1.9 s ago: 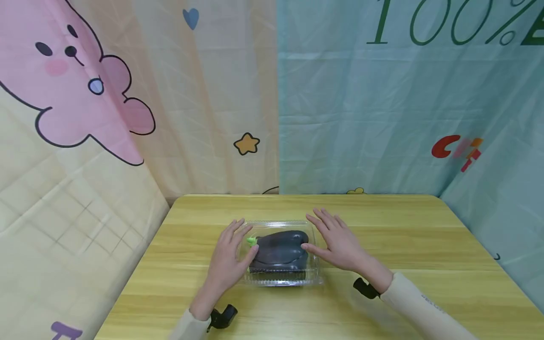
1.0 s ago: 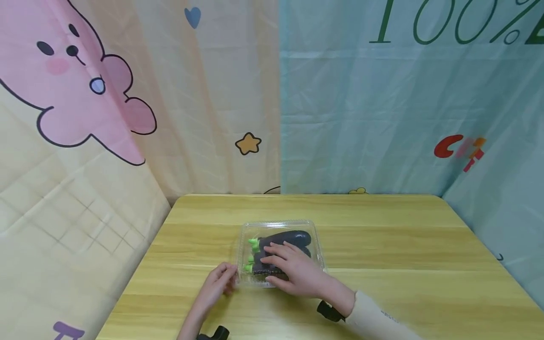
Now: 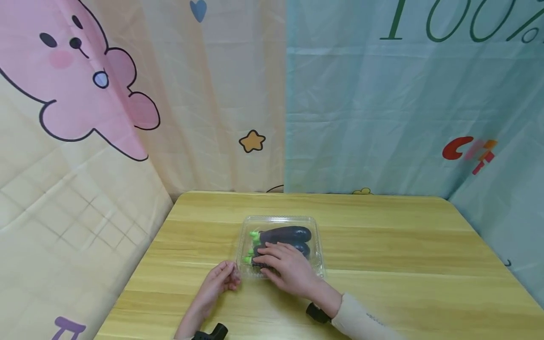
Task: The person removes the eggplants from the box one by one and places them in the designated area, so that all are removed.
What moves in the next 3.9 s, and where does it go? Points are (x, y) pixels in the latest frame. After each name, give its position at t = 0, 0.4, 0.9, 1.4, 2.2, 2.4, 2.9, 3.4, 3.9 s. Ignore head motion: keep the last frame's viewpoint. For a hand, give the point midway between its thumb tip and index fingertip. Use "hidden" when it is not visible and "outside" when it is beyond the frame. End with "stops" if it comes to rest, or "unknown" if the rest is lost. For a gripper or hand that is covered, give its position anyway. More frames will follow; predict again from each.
right hand: (255, 268) (251, 275) (248, 278) (250, 276) (252, 273) (252, 272) stops

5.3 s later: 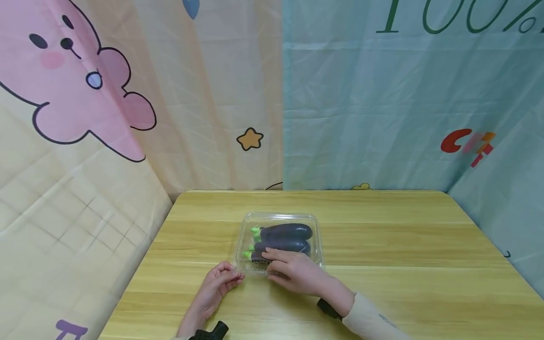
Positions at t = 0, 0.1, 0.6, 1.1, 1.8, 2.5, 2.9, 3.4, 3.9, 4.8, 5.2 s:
left hand: (232, 274) (233, 274) (232, 274) (235, 273) (257, 275) (278, 275) stops
right hand: (267, 278) (269, 277) (286, 277) (287, 279) (287, 280) (285, 277) (288, 278) (300, 279) (315, 282) (317, 278) (315, 275)

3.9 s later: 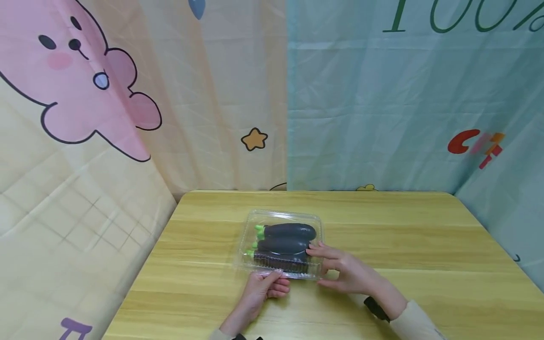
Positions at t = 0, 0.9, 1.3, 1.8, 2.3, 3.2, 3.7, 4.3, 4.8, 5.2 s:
left hand: (284, 278) (284, 279) (284, 279) (285, 279) (285, 279) (284, 279) (284, 277) (284, 279) (283, 281) (266, 279)
right hand: (319, 283) (321, 279) (319, 276) (320, 274) (319, 277) (317, 278) (317, 275) (311, 270) (318, 274) (318, 274)

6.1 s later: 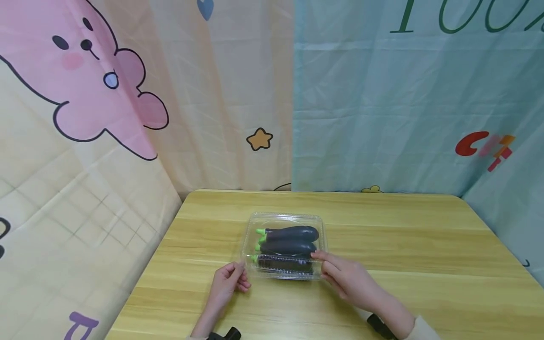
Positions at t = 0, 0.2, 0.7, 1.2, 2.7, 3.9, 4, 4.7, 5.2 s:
left hand: (243, 272) (243, 273) (242, 274) (241, 275) (239, 283) stops
right hand: (324, 279) (323, 281) (320, 248) (316, 216) (315, 216) (316, 224) (315, 221) (295, 216) (279, 271)

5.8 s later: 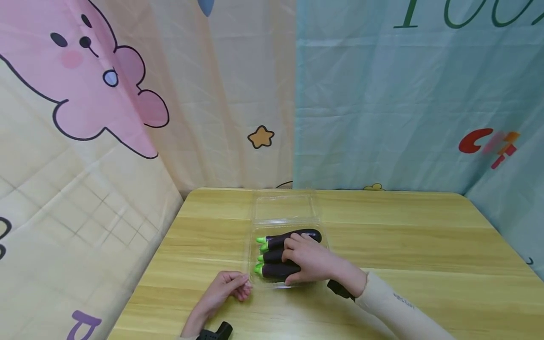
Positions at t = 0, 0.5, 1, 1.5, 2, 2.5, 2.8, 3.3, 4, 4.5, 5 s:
purple eggplant with green stem: (286, 271) (286, 270) (284, 267) (280, 263) (280, 253) (297, 228) (312, 219) (331, 208) (340, 208) (341, 216) (343, 216)
right hand: (283, 275) (283, 273) (283, 270) (280, 267) (281, 257) (297, 233) (311, 219) (330, 206) (336, 203) (338, 210) (339, 211)

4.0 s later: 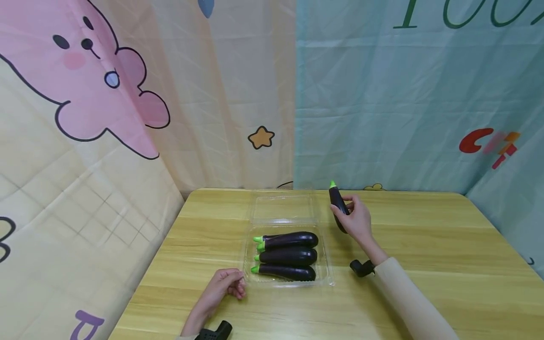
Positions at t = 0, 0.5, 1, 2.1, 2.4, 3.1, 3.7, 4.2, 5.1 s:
right hand: (336, 203) (338, 210) (339, 211) (340, 210) (341, 210) (346, 205) (338, 199) (320, 202) (290, 236)

